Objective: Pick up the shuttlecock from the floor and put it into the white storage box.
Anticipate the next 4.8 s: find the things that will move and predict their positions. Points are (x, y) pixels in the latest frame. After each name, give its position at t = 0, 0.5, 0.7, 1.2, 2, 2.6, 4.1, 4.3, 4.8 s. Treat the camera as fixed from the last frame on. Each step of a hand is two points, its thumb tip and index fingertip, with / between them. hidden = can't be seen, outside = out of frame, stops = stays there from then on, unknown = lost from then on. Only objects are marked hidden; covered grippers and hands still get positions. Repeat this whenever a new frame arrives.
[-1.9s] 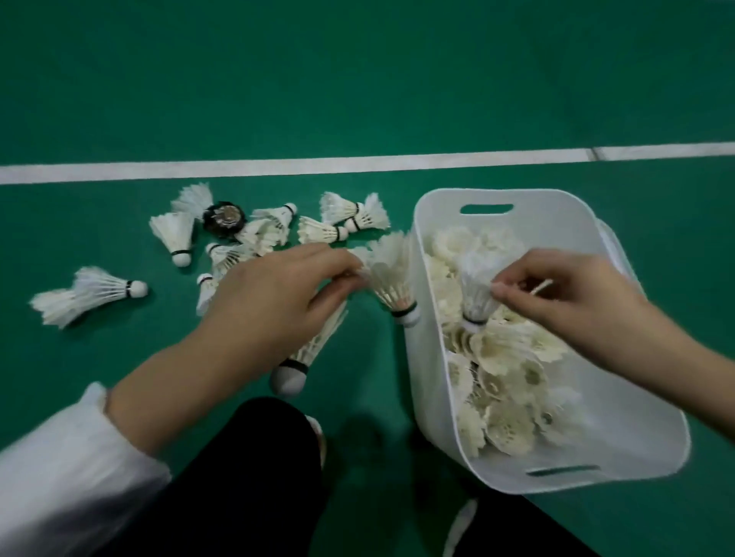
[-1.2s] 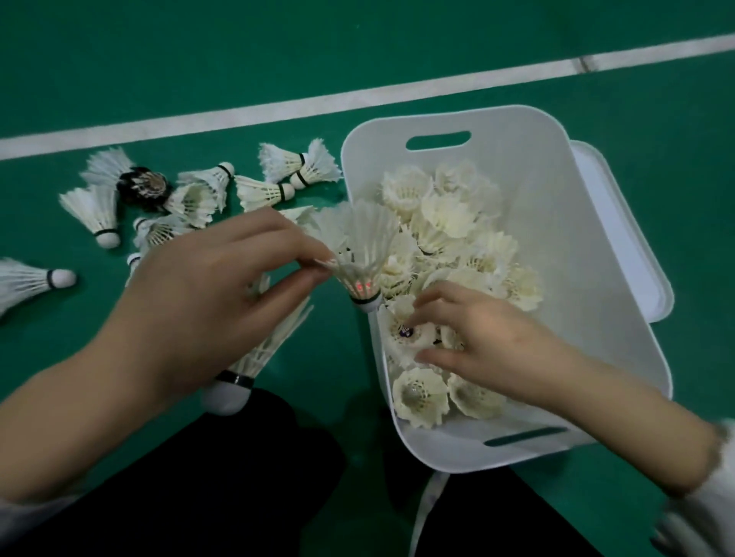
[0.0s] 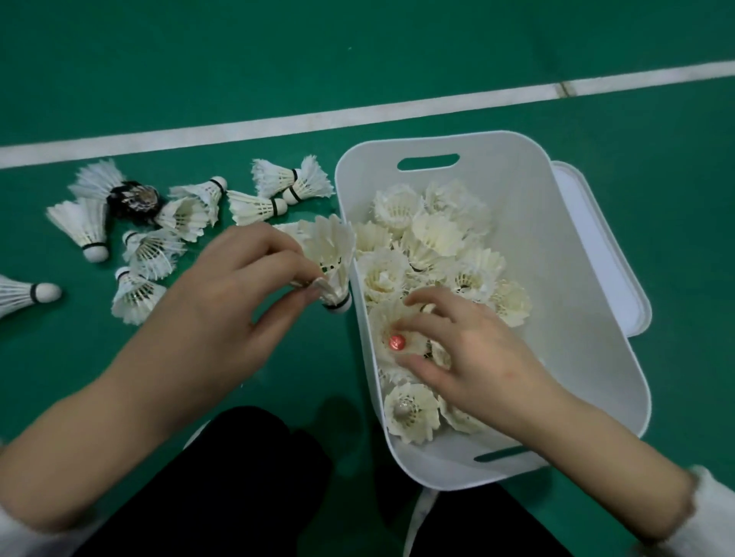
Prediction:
white shuttlecock with red inner label: (397, 339) (404, 354) stops
white shuttlecock: (328, 260) (372, 180) (368, 189) (371, 240) hidden hidden (384, 279) stops
white shuttlecock: (136, 295) (136, 295) (135, 293) (135, 289) (181, 283) (205, 282) (435, 143) (410, 196) (416, 179)
white shuttlecock: (17, 295) (17, 295) (17, 295) (17, 295) (17, 295) (71, 289) (343, 135) (348, 149) (351, 155)
white shuttlecock: outside outside outside outside outside (17, 302) (259, 227) (278, 248) (282, 263)
left hand: (316, 283)/(313, 281) (282, 233)/(297, 197) (195, 281)/(201, 268) (139, 316)/(124, 290) (82, 299)/(72, 295) outside/(2, 314) (326, 129)/(320, 135) (336, 154)/(325, 161) (337, 167)/(332, 168)
right hand: (397, 354)/(389, 326) (393, 203)/(388, 202) (381, 195)/(378, 198) (363, 240)/(364, 247) (185, 309)/(188, 310) (207, 298)/(208, 300) (438, 162)/(437, 171) (409, 210)/(405, 214) (412, 191)/(410, 186)

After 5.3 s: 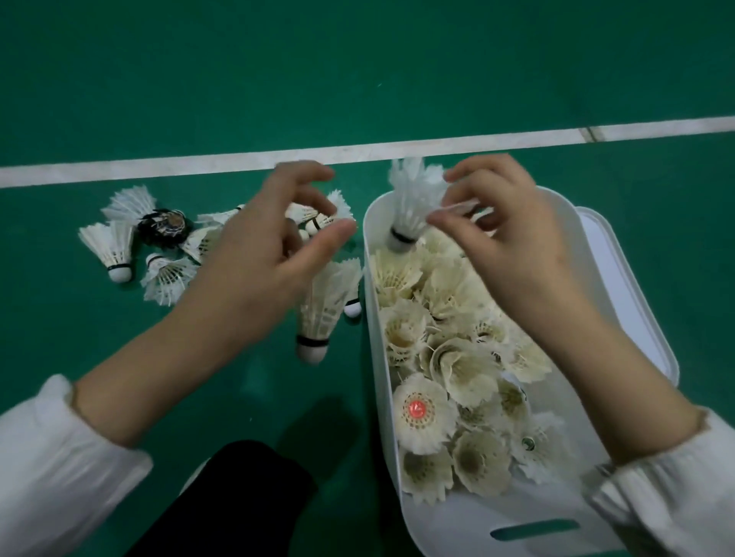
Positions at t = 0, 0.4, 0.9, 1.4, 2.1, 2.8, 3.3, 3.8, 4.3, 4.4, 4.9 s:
white shuttlecock: (413, 203) (392, 256) (395, 258) stops
white shuttlecock: (324, 308) (294, 270) (339, 254) (419, 302) hidden hidden hidden hidden hidden hidden (404, 314)
white shuttlecock: (168, 278) (168, 278) (168, 278) (172, 277) (179, 275) (212, 296) (257, 297) (256, 302) (254, 215) (322, 172) (515, 338)
white shuttlecock: (111, 249) (111, 249) (111, 249) (111, 249) (111, 249) (111, 249) (120, 258) (202, 307) (174, 323) (187, 326) (256, 393)
white shuttlecock: (201, 242) (201, 242) (201, 242) (201, 242) (201, 242) (201, 242) (201, 242) (204, 243) (204, 255) (226, 247) (312, 301)
left hand: (354, 219)/(345, 176) (291, 277)/(290, 274) (344, 279)/(342, 273) (229, 270)/(237, 261) (161, 294)/(146, 255) (184, 279)/(190, 287) (107, 257)/(97, 257) (206, 243)/(185, 262) (185, 257)/(170, 293) (206, 245)/(186, 282) (300, 305)/(277, 342)
right hand: (426, 211)/(437, 210) (389, 273)/(392, 271) (354, 308)/(346, 271) (430, 319)/(433, 323) (235, 294)/(235, 283) (193, 298)/(205, 291) (243, 292)/(260, 299) (251, 295)/(259, 296) (246, 228)/(253, 228) (316, 197)/(317, 202) (522, 359)/(515, 368)

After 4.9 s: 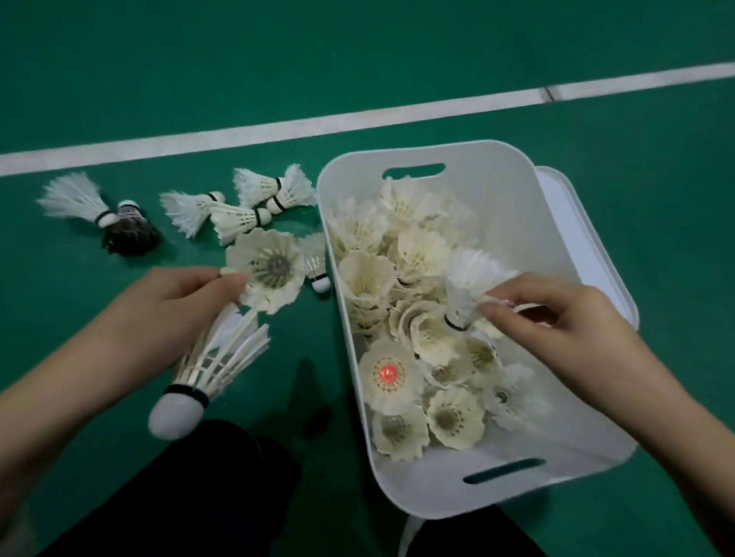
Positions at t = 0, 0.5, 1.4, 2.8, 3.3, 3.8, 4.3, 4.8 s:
white shuttlecock: (471, 286) (431, 320) (444, 327) stops
white shuttlecock: (212, 368) (238, 378) (363, 292) (443, 212) (483, 270) hidden hidden hidden
white shuttlecock: (266, 270) (298, 283) (414, 203) hidden (467, 219) stops
white shuttlecock: (237, 221) (237, 221) (237, 221) (237, 221) (237, 221) (230, 219) (202, 280) (244, 250)
left hand: (250, 272)/(231, 314) (290, 285)/(260, 326) (421, 183)/(390, 253) (392, 238)/(407, 197) (202, 233)/(180, 205) (215, 233)/(210, 232) (159, 240)/(156, 230) (113, 234)/(115, 226)
right hand: (477, 305)/(471, 314) (444, 343)/(423, 341) (424, 239)/(426, 238) (453, 228)/(457, 232) (482, 271)/(471, 256) (223, 262)/(193, 233) (199, 284)/(207, 269) (229, 248)/(235, 252)

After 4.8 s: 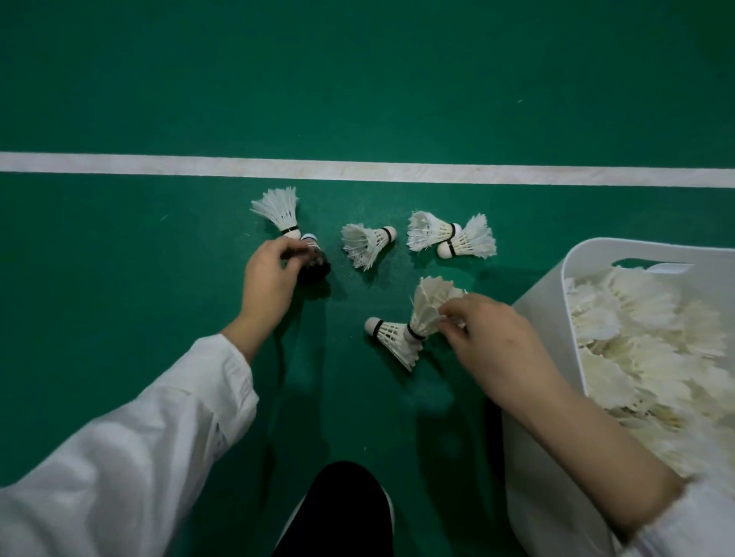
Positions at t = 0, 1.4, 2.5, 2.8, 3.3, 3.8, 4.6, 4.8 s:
black shuttlecock: (311, 261) (472, 416) (542, 379) (526, 406) (515, 373) outside (684, 427) (686, 426)
white shuttlecock: (434, 306) outside hidden hidden hidden outside stops
white shuttlecock: (395, 341) (503, 356) outside outside (731, 320) (722, 324) stops
left hand: (303, 254)/(304, 247) (477, 380)/(508, 378) (608, 361)/(571, 322) (594, 386)/(537, 366) (529, 348)/(535, 354) (512, 296)/(492, 289) (452, 322)/(466, 313) (459, 336)/(476, 328)
right hand: (438, 309)/(434, 311) outside outside outside outside/(722, 314) outside (710, 458)/(680, 424) outside/(733, 378)

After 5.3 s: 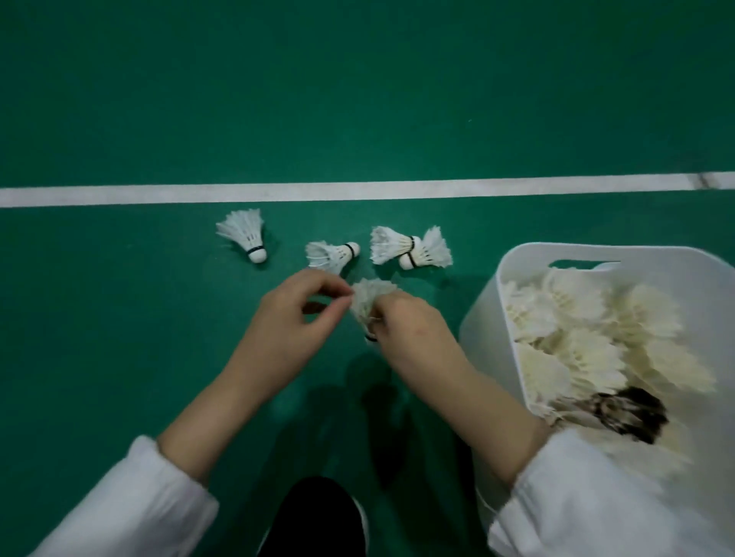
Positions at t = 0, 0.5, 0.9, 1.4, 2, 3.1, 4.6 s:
white shuttlecock: (245, 233) (245, 233) (245, 233) (284, 262) (538, 315) (714, 448) hidden
white shuttlecock: (331, 256) (339, 256) (225, 296) (251, 323) (427, 406) hidden (646, 393)
white shuttlecock: (371, 306) (370, 312) (344, 304) (346, 282) outside hidden hidden
left hand: (346, 299)/(352, 297) (332, 269)/(329, 272) (214, 248)/(215, 244) (269, 267)/(263, 275) (527, 331)/(527, 323) outside/(732, 470) (475, 342)/(508, 350)
right hand: (382, 319)/(378, 319) (370, 317)/(373, 319) (347, 307)/(350, 314) (351, 288)/(351, 291) outside outside (653, 423)/(629, 407)

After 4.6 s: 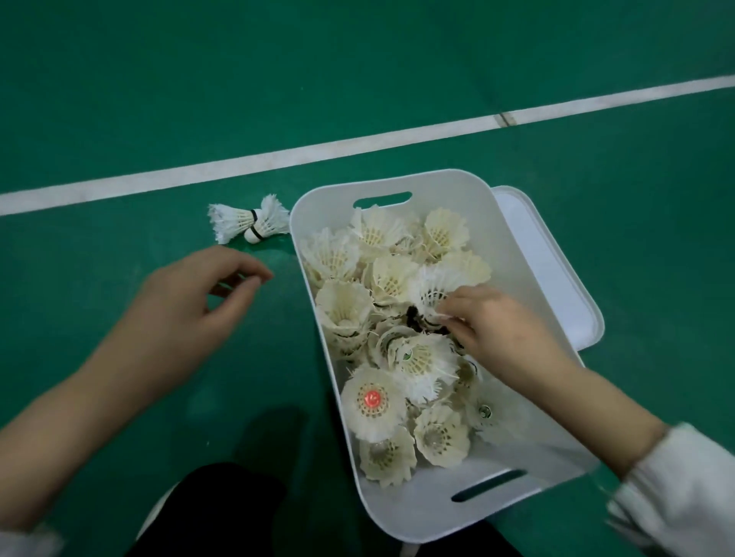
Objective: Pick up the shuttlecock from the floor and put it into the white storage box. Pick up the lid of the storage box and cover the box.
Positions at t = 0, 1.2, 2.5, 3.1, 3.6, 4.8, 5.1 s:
white shuttlecock: (231, 221) (232, 218) (491, 339) (493, 341) (486, 361) hidden hidden
white shuttlecock: (269, 218) (260, 204) (530, 387) (561, 431) stops
white plastic storage box: (434, 354) (434, 354) (434, 354) (434, 354) (435, 347) (425, 341) (436, 339)
left hand: (260, 283)/(280, 281) (226, 224)/(216, 221) (483, 360)/(482, 360) (497, 371)/(485, 371) (498, 381)/(491, 381) (513, 393)/(485, 380) (577, 327)/(533, 346)
right hand: (439, 315)/(429, 310) (224, 236)/(225, 212) (538, 395)/(531, 409) (530, 377)/(509, 361) (554, 324)/(528, 333) (564, 324)/(524, 337) (495, 348)/(496, 339)

